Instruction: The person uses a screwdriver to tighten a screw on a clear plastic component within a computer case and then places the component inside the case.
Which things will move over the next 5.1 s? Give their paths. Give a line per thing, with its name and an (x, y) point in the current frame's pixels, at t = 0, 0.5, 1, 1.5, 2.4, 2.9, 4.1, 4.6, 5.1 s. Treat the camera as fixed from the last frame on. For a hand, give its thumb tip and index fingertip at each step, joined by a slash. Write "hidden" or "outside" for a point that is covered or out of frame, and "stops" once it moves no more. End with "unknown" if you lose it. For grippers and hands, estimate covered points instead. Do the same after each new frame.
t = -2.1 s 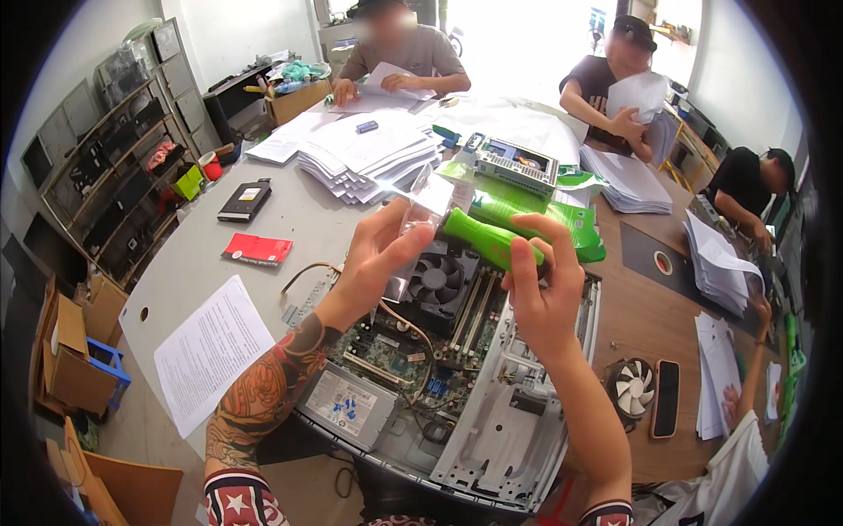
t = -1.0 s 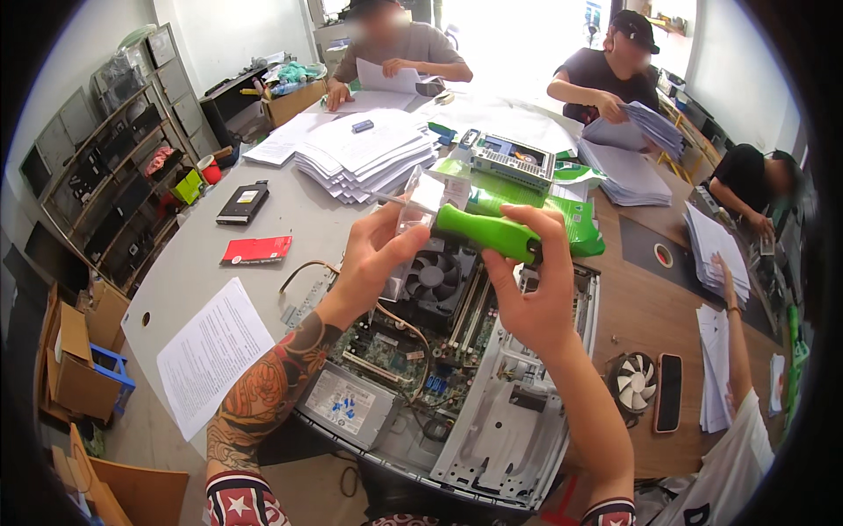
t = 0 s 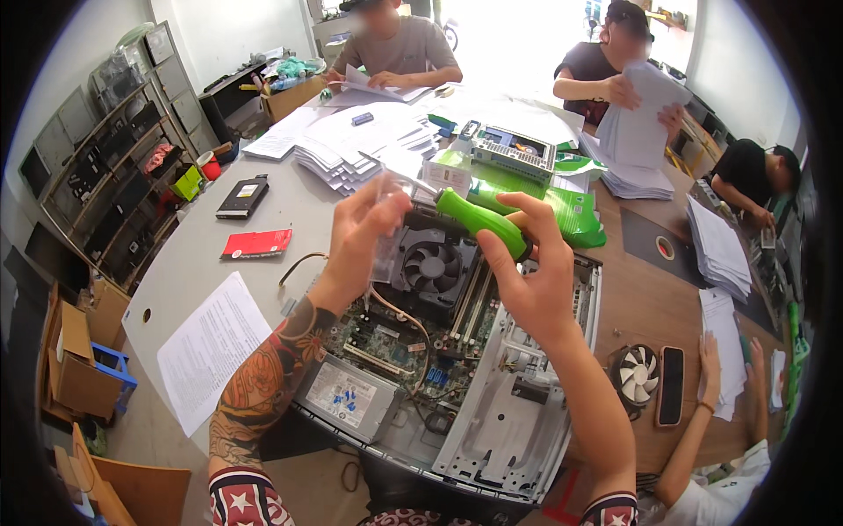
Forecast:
green-handled screwdriver: (457, 208) (454, 209) (458, 219) (454, 216) (451, 239) (448, 232) (460, 228) (459, 228) (448, 234)
clear plastic blister tray: (393, 210) (406, 201) (418, 207) (415, 203) (400, 247) (396, 249) (339, 214) (344, 219) (404, 236)
left hand: (398, 199)/(412, 183) (391, 198)/(417, 190) (421, 228)/(430, 187) (411, 220)/(426, 200) (406, 201)/(436, 233) (395, 186)/(435, 235) (311, 155)/(376, 194) (314, 156)/(378, 196) (388, 191)/(438, 231)
right hand: (481, 237)/(502, 198) (486, 236)/(503, 201) (482, 248)/(485, 236) (476, 247)/(491, 215) (474, 247)/(475, 247) (461, 257)/(475, 229) (474, 253)/(488, 230) (476, 252)/(489, 231) (465, 258)/(476, 234)

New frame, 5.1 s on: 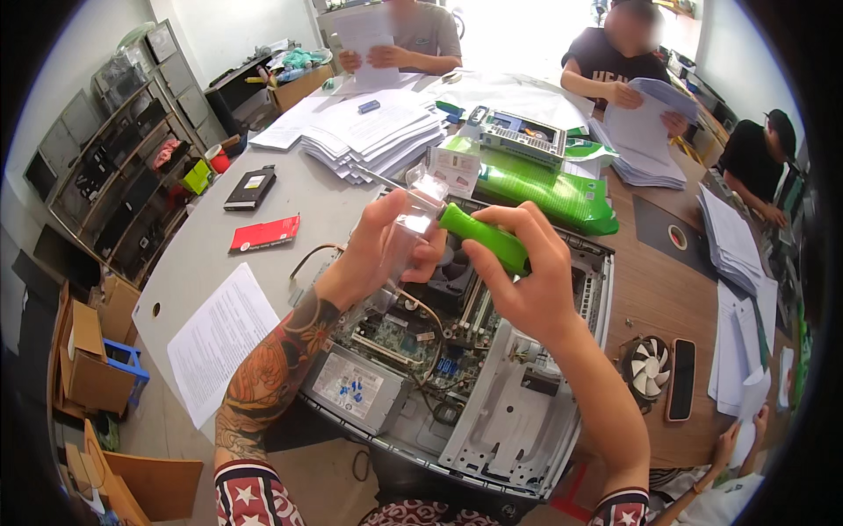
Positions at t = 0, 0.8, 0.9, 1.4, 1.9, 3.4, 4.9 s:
green-handled screwdriver: (456, 221) (467, 219) (470, 219) (466, 222) (467, 221) (481, 221) (512, 269)
clear plastic blister tray: (411, 224) (337, 203) (349, 203) (347, 205) (343, 203) (383, 214) (491, 291)
left hand: (393, 178)/(447, 217) (289, 146)/(374, 170) (298, 149)/(385, 173) (297, 150)/(387, 169) (290, 150)/(387, 169) (367, 166)/(451, 179) (490, 301)/(485, 210)
right hand: (474, 245)/(486, 221) (489, 233)/(497, 229) (486, 236)/(495, 231) (485, 239)/(494, 232) (488, 238)/(497, 230) (478, 241)/(494, 230) (478, 272)/(489, 261)

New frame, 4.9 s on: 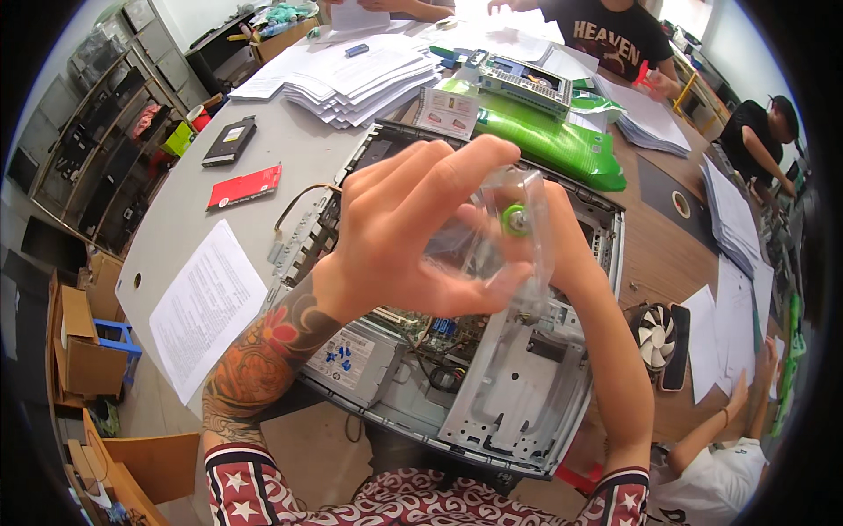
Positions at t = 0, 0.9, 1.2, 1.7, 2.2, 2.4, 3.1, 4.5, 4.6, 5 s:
green-handled screwdriver: (516, 220) (546, 200) (514, 219) (537, 157) (525, 217) (516, 234) (502, 160) (535, 136) (553, 133) (601, 242)
clear plastic blister tray: (503, 243) (521, 287) (445, 222) (418, 161) (502, 335) (447, 251) (381, 107) (422, 225) (433, 229) (462, 260)
left hand: (499, 256)/(500, 142) (505, 322)/(532, 210) (503, 247)/(414, 111) (424, 195)/(422, 103) (517, 335)/(552, 218) (490, 255)/(438, 109) (422, 149)/(351, 32) (426, 131)/(452, 147) (443, 142)/(456, 151) (490, 203)/(487, 192)
right hand: (478, 221)/(490, 209) (498, 167)/(522, 155) (456, 222)/(486, 187) (540, 156)/(569, 142) (463, 219)/(486, 190) (454, 250)/(474, 220) (496, 179)/(515, 162) (533, 154)/(542, 160) (545, 150)/(553, 158) (595, 251)/(601, 248)

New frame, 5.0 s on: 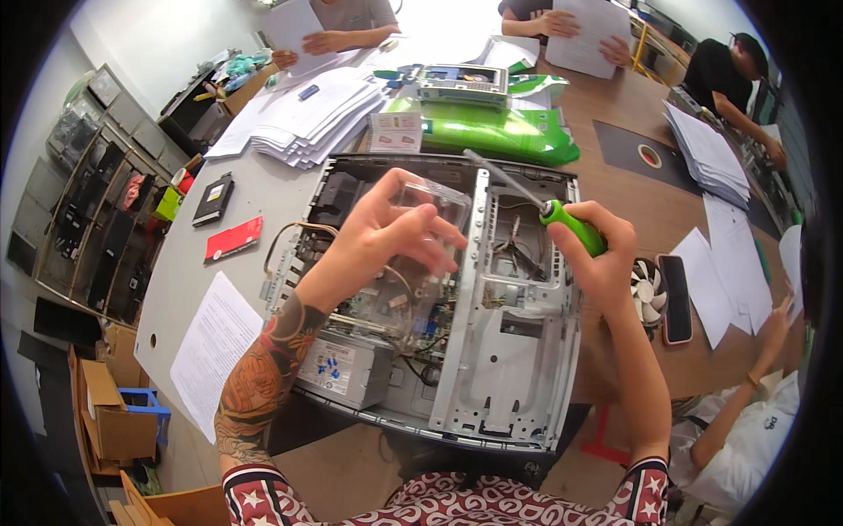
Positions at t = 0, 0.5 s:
green-handled screwdriver: (553, 213) (582, 217)
left hand: (429, 204)/(431, 195) (418, 211)/(408, 204)
right hand: (547, 223)/(557, 219) (576, 228)/(579, 227)

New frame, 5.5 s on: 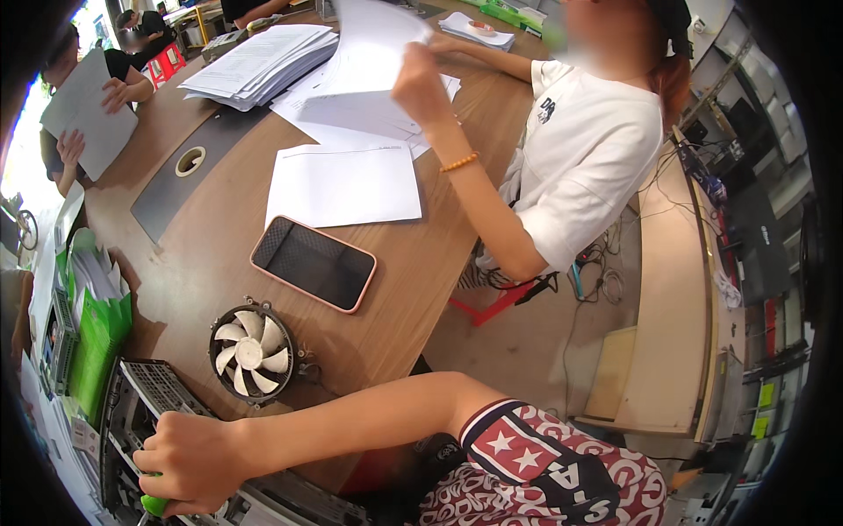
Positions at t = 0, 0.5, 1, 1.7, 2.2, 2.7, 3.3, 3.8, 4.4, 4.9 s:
green-handled screwdriver: (154, 504) (151, 504) (150, 502) (166, 503) (155, 500) (152, 480) (162, 474) (139, 441) (128, 435) (425, 436)
clear plastic blister tray: hidden hidden hidden outside outside hidden (124, 525) (132, 525) (216, 490) (201, 477)
right hand: (181, 513)/(165, 482) (181, 514)/(168, 481) (176, 512)/(168, 480) (179, 503)/(154, 484) (173, 498)/(159, 480) (168, 485)/(149, 467) (183, 470)/(150, 461) (155, 455)/(140, 438) (146, 446)/(132, 426) (409, 446)/(416, 429)

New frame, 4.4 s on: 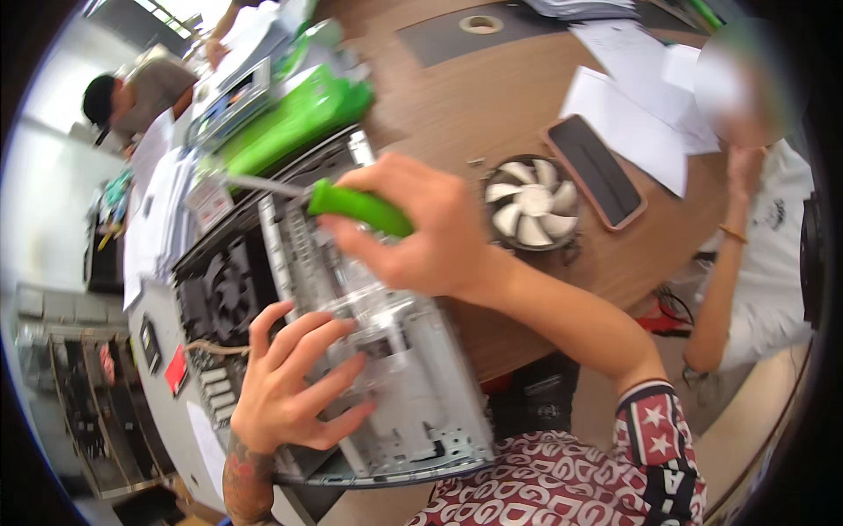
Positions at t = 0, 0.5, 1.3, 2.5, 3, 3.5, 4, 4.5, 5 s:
green-handled screwdriver: (324, 199) (589, 376) hidden hidden hidden hidden hidden hidden hidden
clear plastic blister tray: (362, 313) (354, 292) (326, 286) (336, 278) (326, 277) (333, 293) (340, 285) (331, 282) (339, 285)
left hand: (358, 401)/(355, 368) (336, 388)/(340, 372) (317, 369)/(302, 366) (319, 361)/(319, 357) (316, 361)/(307, 354) (333, 358)/(325, 358) (331, 362)/(320, 359) (315, 362)/(318, 360) (321, 367)/(324, 360)
right hand: (337, 222)/(344, 191) (570, 377)/(589, 363) (615, 189)/(621, 161) (689, 184)/(694, 175) (684, 212)/(689, 204) (685, 213)/(690, 206) (686, 220)/(693, 212) (682, 218)/(689, 210) (679, 219)/(687, 210)

